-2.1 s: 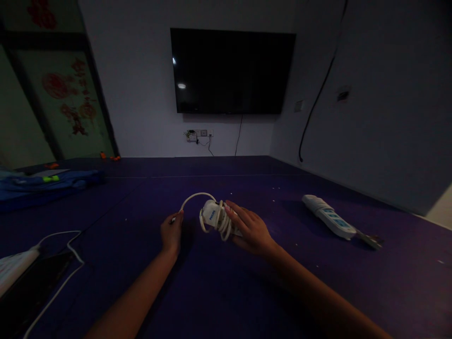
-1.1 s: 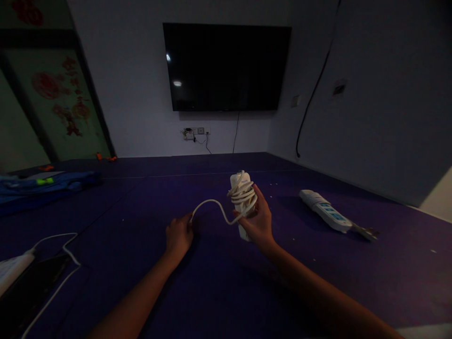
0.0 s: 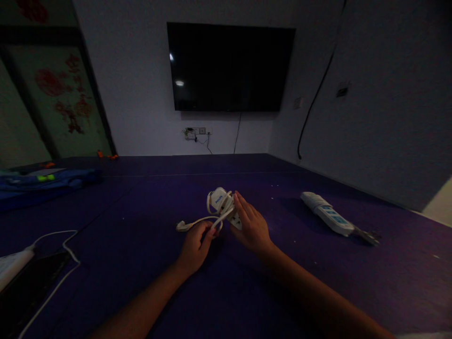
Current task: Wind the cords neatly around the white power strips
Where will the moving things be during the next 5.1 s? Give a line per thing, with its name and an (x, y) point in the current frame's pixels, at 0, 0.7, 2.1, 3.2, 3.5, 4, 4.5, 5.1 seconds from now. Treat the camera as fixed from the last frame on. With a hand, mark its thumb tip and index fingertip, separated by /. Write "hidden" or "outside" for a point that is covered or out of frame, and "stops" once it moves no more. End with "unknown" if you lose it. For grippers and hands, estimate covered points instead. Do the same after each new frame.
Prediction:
white power strip with long white cord: (227, 208) (236, 209) (234, 206) (233, 210) (233, 209) (244, 197) (241, 203) (232, 209)
left hand: (213, 229)/(217, 232) (187, 211)/(191, 213) (207, 226)/(209, 217) (209, 225)/(207, 226) (191, 214)/(191, 216) (197, 218)/(197, 220) (203, 223)/(200, 208) (220, 244)/(234, 229)
right hand: (235, 223)/(234, 195) (244, 217)/(232, 198) (238, 215)/(233, 197) (236, 219)/(228, 202) (239, 217)/(228, 202) (246, 207)/(255, 187) (245, 212)/(241, 192) (234, 219)/(232, 199)

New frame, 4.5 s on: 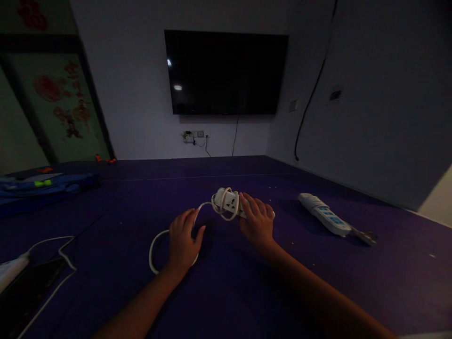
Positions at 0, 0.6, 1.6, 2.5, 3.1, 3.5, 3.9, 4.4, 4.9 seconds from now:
white power strip with long white cord: (239, 205) (230, 212) (229, 217) (235, 207) (234, 209) (234, 209) (246, 201) (256, 198) (264, 198)
left hand: (202, 226)/(199, 211) (219, 247)/(233, 231) (192, 218)/(192, 213) (205, 228)/(203, 222) (220, 247)/(225, 224) (196, 223)/(198, 220) (186, 217)/(186, 212) (192, 219)/(194, 216) (188, 218)/(192, 216)
right hand: (244, 215)/(239, 195) (233, 221)/(230, 202) (236, 222)/(224, 217) (237, 215)/(236, 198) (237, 216)/(230, 203) (241, 216)/(231, 203) (242, 208)/(250, 189) (251, 204)/(261, 192) (260, 202)/(270, 189)

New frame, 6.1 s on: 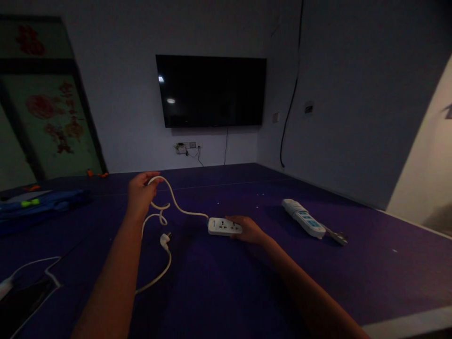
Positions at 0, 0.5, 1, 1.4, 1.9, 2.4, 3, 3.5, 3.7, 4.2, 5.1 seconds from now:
white power strip with long white cord: (230, 227) (227, 229) (219, 227) (221, 228) (218, 228) (219, 228) (227, 227) (214, 227) (217, 228) (227, 228) (229, 228)
left hand: (162, 180)/(161, 175) (170, 176)/(162, 161) (177, 175)/(173, 161) (174, 166)/(178, 161) (177, 189)/(171, 170) (170, 186)/(168, 189) (155, 161)/(158, 169) (164, 166)/(165, 173) (161, 166)/(163, 173) (171, 161)/(173, 172) (167, 161)/(162, 163)
right hand: (233, 239)/(225, 217) (231, 240)/(224, 221) (200, 195)/(201, 181) (171, 205)/(174, 206) (195, 167)/(193, 169) (213, 164)/(209, 163) (184, 175)/(176, 176) (196, 181)/(196, 161) (195, 177)/(189, 172) (185, 171)/(185, 174) (171, 191)/(172, 195)

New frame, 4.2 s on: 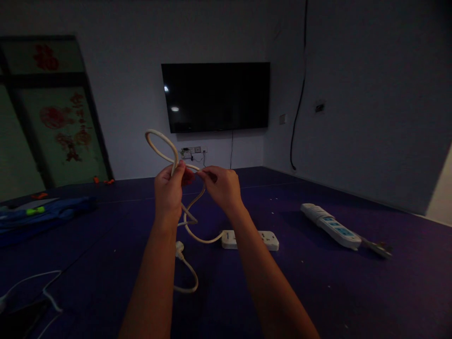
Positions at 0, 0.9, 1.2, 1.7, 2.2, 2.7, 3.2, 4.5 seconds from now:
white power strip with long white cord: (254, 240) (256, 239) (246, 240) (245, 240) (245, 240) (245, 240) (246, 250) (196, 257)
left hand: (185, 159)/(188, 172) (181, 159)/(174, 163) (210, 187)/(200, 175) (216, 192)/(210, 200) (209, 178)/(205, 186) (227, 194)/(222, 175) (217, 179)/(209, 161) (180, 174)/(178, 159)
right hand: (199, 172)/(198, 175) (183, 195)/(184, 201) (217, 171)/(213, 179) (233, 170)/(228, 177) (227, 163)/(220, 177) (244, 165)/(235, 175) (240, 163)/(228, 171) (203, 185)/(203, 188)

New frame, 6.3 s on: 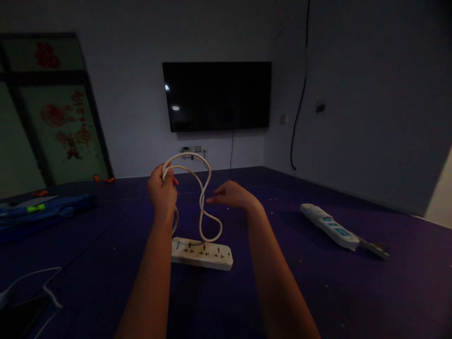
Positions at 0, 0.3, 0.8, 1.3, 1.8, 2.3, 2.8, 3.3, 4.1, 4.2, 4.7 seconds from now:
white power strip with long white cord: (201, 253) (201, 253) (202, 254) (202, 254) (203, 256) (201, 256) (201, 254) (202, 256) (204, 254) (205, 252) (214, 250)
left hand: (173, 169)/(173, 164) (167, 168)/(167, 164) (164, 171)/(161, 165) (168, 169)/(166, 163) (160, 170)/(157, 168) (169, 171)/(167, 169) (171, 168)/(170, 165) (173, 167)/(172, 165) (183, 167)/(180, 167) (182, 165)/(178, 169) (174, 159)/(173, 170)
right hand: (207, 204)/(218, 203) (199, 208)/(203, 204) (215, 194)/(209, 191) (209, 198)/(209, 189) (235, 174)/(236, 178) (248, 174)/(249, 176) (220, 215)/(221, 217) (193, 197)/(199, 176) (219, 181)/(219, 189) (216, 178)/(216, 190) (203, 176)/(199, 178)

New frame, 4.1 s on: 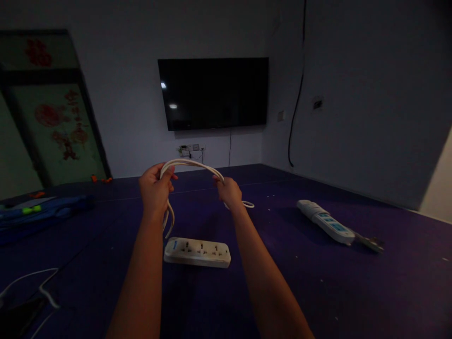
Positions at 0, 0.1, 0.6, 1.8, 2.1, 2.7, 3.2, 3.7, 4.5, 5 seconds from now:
white power strip with long white cord: (198, 252) (198, 250) (207, 248) (210, 247) (213, 245) (220, 241) (218, 238) (221, 231) (213, 233) (212, 239)
left hand: (175, 166)/(172, 166) (173, 163)/(171, 168) (166, 158)/(165, 168) (184, 164)/(182, 168) (202, 187)/(194, 183) (217, 217)/(214, 209) (190, 199)/(195, 198) (202, 184)/(198, 186) (189, 176)/(180, 175) (184, 179)/(178, 174)
right hand: (214, 179)/(214, 187) (210, 176)/(210, 188) (197, 175)/(192, 177) (203, 177)/(187, 188) (214, 177)/(200, 182) (234, 178)/(222, 177) (226, 173)/(210, 176) (219, 171)/(210, 172) (199, 178)/(193, 179) (202, 177)/(198, 177)

